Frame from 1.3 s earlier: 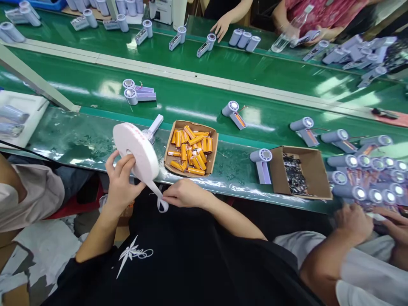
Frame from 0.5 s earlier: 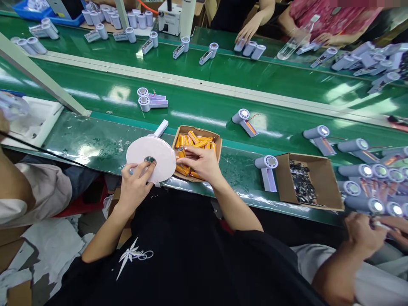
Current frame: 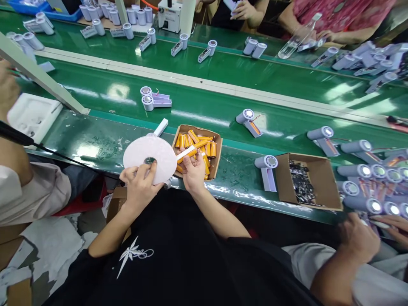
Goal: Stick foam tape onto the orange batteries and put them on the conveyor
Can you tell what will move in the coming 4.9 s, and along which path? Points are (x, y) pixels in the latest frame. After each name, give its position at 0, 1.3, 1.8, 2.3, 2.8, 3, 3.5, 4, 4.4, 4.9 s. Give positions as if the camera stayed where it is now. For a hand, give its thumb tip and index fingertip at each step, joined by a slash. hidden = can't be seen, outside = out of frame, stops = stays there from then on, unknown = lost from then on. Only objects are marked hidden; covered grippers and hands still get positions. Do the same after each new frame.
white foam tape roll: (150, 161) (119, 160) stops
orange battery: (187, 155) (258, 174) (251, 162) (250, 159) (224, 111) (224, 111) (225, 115) (215, 124) hidden hidden
lavender handheld fan housing: (160, 129) (167, 116) (210, 114) (207, 116) (207, 118) (208, 120) (215, 122) (213, 120) (216, 120) (223, 119)
left hand: (162, 179)/(157, 164) (157, 116)/(158, 117) (199, 123)/(195, 121) (192, 120)/(194, 119) (195, 121)/(198, 121) (197, 119)/(201, 122) (205, 124)/(207, 126) (212, 115)/(214, 115) (217, 115)/(222, 108) (125, 181)/(124, 168)
right hand: (183, 154)/(188, 148) (259, 171)/(258, 167) (245, 163)/(243, 155) (244, 160)/(243, 150) (218, 112)/(220, 103) (216, 115)/(217, 107) (217, 119)/(219, 111) (214, 128)/(212, 122) (211, 128)/(212, 125) (225, 127)/(225, 126)

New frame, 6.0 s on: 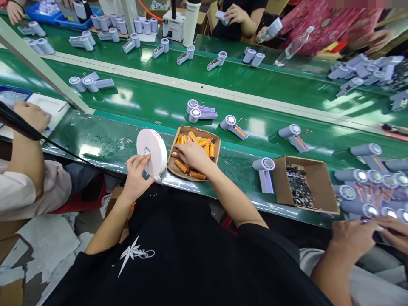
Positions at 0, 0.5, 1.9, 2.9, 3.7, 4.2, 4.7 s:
white foam tape roll: (152, 152) (150, 154) (137, 153) (138, 147) (138, 147) (136, 148) hidden
orange battery: hidden (187, 150) (264, 152) (228, 128) (249, 133) (261, 136) (261, 136)
lavender handheld fan housing: (201, 115) (201, 115) (201, 115) (220, 127) (226, 123) (255, 130) (255, 130)
left hand: (155, 172)/(152, 154) (154, 174)/(152, 156) (140, 168)/(137, 155) (217, 125)/(214, 127) (191, 132)/(192, 129) (138, 170)/(135, 156) unknown
right hand: (179, 153)/(174, 148) (184, 152)/(177, 147) (270, 149)/(283, 143) (238, 128)/(242, 119) (232, 131)/(229, 128) (165, 172)/(166, 168) (174, 167)/(177, 162)

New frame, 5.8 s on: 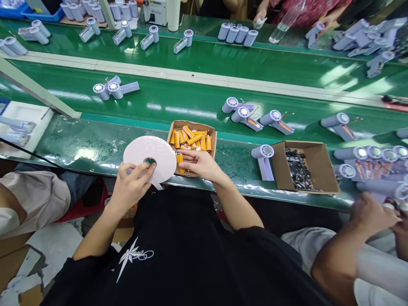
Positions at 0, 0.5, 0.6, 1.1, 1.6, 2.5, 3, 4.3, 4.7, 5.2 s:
white foam tape roll: (150, 160) (152, 172) (137, 165) (133, 160) stops
orange battery: (180, 162) (245, 127) (242, 131) (228, 160) (260, 166) (266, 165) (270, 139) (207, 113) (211, 112) (229, 112)
lavender handheld fan housing: (237, 105) (237, 105) (237, 105) (237, 105) (237, 105) (282, 97) (198, 112) (205, 110) (210, 109) (232, 98)
lavender handheld fan housing: (105, 89) (105, 89) (105, 89) (105, 89) (105, 89) (105, 89) (105, 89) (105, 89) (105, 89) (146, 81)
lavender handheld fan housing: (122, 89) (122, 89) (122, 89) (122, 89) (122, 89) (122, 89) (122, 89) (122, 89) (122, 89) (169, 81)
left hand: (147, 176)/(156, 164) (152, 186)/(154, 171) (142, 184)/(142, 169) (179, 148)/(178, 145) (235, 164)/(236, 165) (255, 108)/(260, 101) (189, 115)/(189, 117) (208, 109)/(209, 112) (213, 111)/(214, 112) (161, 98)/(159, 90)
right hand: (178, 166)/(174, 151) (224, 137)/(225, 125) (231, 140)/(240, 126) (214, 164)/(221, 157) (235, 169)/(234, 161) (241, 172)/(238, 162) (241, 145)/(240, 135) (204, 122)/(205, 119) (205, 123)/(209, 120) (226, 116)/(228, 112)

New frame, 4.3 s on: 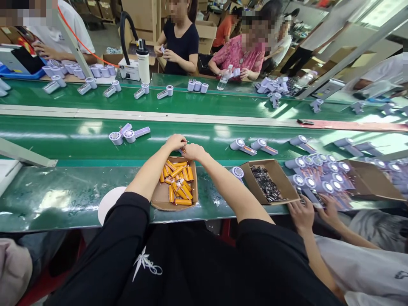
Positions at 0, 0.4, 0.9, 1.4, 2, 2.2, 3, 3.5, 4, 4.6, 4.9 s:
white foam tape roll: (112, 205) (112, 205) (112, 205) (112, 205) (112, 205) (112, 205) (130, 193) (142, 184) (143, 190) (152, 199) (146, 189)
orange battery: (184, 151) (187, 150) (202, 151) (221, 152) stops
lavender handheld fan housing: (182, 149) (185, 148) (201, 138) (217, 147) stops
lavender handheld fan housing: (237, 173) (237, 173) (237, 173) (235, 173) (227, 182) stops
lavender handheld fan housing: (119, 135) (119, 135) (124, 136) (142, 129) (215, 191) (206, 186) stops
lavender handheld fan housing: (135, 134) (135, 134) (144, 134) (146, 134) (219, 185) (214, 177) stops
left hand: (185, 144)/(186, 145) (189, 145)/(190, 146) (143, 138)/(140, 132) (152, 138)/(146, 135) (205, 187)/(209, 191) (164, 198)/(166, 191) (129, 214)/(127, 201) (147, 204)/(143, 189) (147, 209)/(146, 194) (154, 220)/(156, 200) (148, 210)/(153, 195)
right hand: (183, 155)/(184, 152) (184, 156)/(187, 152) (200, 148)/(201, 144) (232, 170)/(230, 166) (226, 181)/(223, 174) (234, 192)/(233, 186) (145, 248)/(150, 245) (172, 188)/(176, 186) (178, 192)/(176, 181) (179, 200)/(178, 201) (181, 194)/(177, 178)

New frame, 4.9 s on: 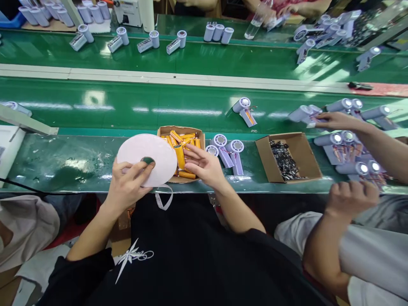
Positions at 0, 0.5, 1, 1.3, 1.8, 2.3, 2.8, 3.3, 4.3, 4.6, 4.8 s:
white foam tape roll: (147, 160) (154, 160) (115, 167) (109, 169) (109, 169) (109, 169) (109, 169) (109, 169) (117, 158) (122, 153) (133, 152)
orange battery: (180, 156) (193, 157) (293, 158) (280, 168) (285, 179) (268, 162) (213, 113) (197, 120) (214, 117) stops
lavender handheld fan housing: (212, 153) (212, 153) (212, 153) (212, 153) (225, 162) (219, 144) (186, 120) (191, 117) (207, 112) stops
left hand: (150, 180)/(154, 166) (169, 179)/(161, 162) (127, 176)/(123, 163) (201, 167)/(202, 166) (215, 157)/(217, 159) (212, 152)/(212, 154) (184, 121)/(185, 120) (192, 114)/(191, 116) (123, 177)/(118, 166) (131, 175)/(124, 160) (138, 173)/(136, 159)
right hand: (184, 165)/(181, 149) (186, 159)/(181, 151) (287, 156)/(297, 149) (274, 169)/(294, 164) (280, 179)/(294, 174) (262, 163)/(275, 155) (210, 113)/(214, 103) (193, 125)/(194, 120) (155, 187)/(151, 171) (159, 198)/(162, 198) (179, 151)/(174, 147)

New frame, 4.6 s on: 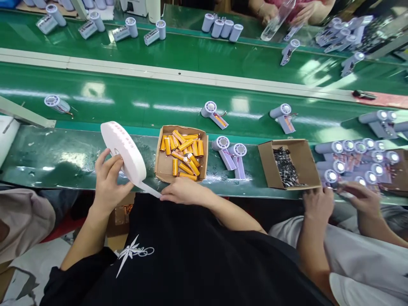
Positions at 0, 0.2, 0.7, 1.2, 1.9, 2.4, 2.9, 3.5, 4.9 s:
white foam tape roll: (124, 151) (135, 151) (143, 152) (143, 150) (109, 164) (109, 164) (109, 164) (109, 164) (121, 152)
orange battery: hidden (180, 146) (183, 150) (190, 147) (276, 157) (280, 173) (228, 115) hidden (219, 116)
lavender handheld fan housing: (224, 151) (224, 151) (224, 151) (224, 151) (224, 151) (225, 154) (187, 114) (192, 113) (212, 112)
left hand: (131, 174)/(125, 160) (139, 172)/(137, 158) (142, 169)/(149, 156) (160, 170)/(150, 153) (183, 158)/(183, 150) (226, 149)/(224, 147) (190, 103)/(188, 108) (195, 103)/(195, 108) (138, 178)/(132, 159)
right hand: (160, 198)/(162, 199) (181, 152)/(176, 147) (183, 150)/(177, 147) (185, 151)/(186, 139) (278, 160)/(284, 155) (279, 173)/(288, 172) (225, 114)/(233, 106) (190, 121)/(191, 115) (181, 171)/(188, 170)

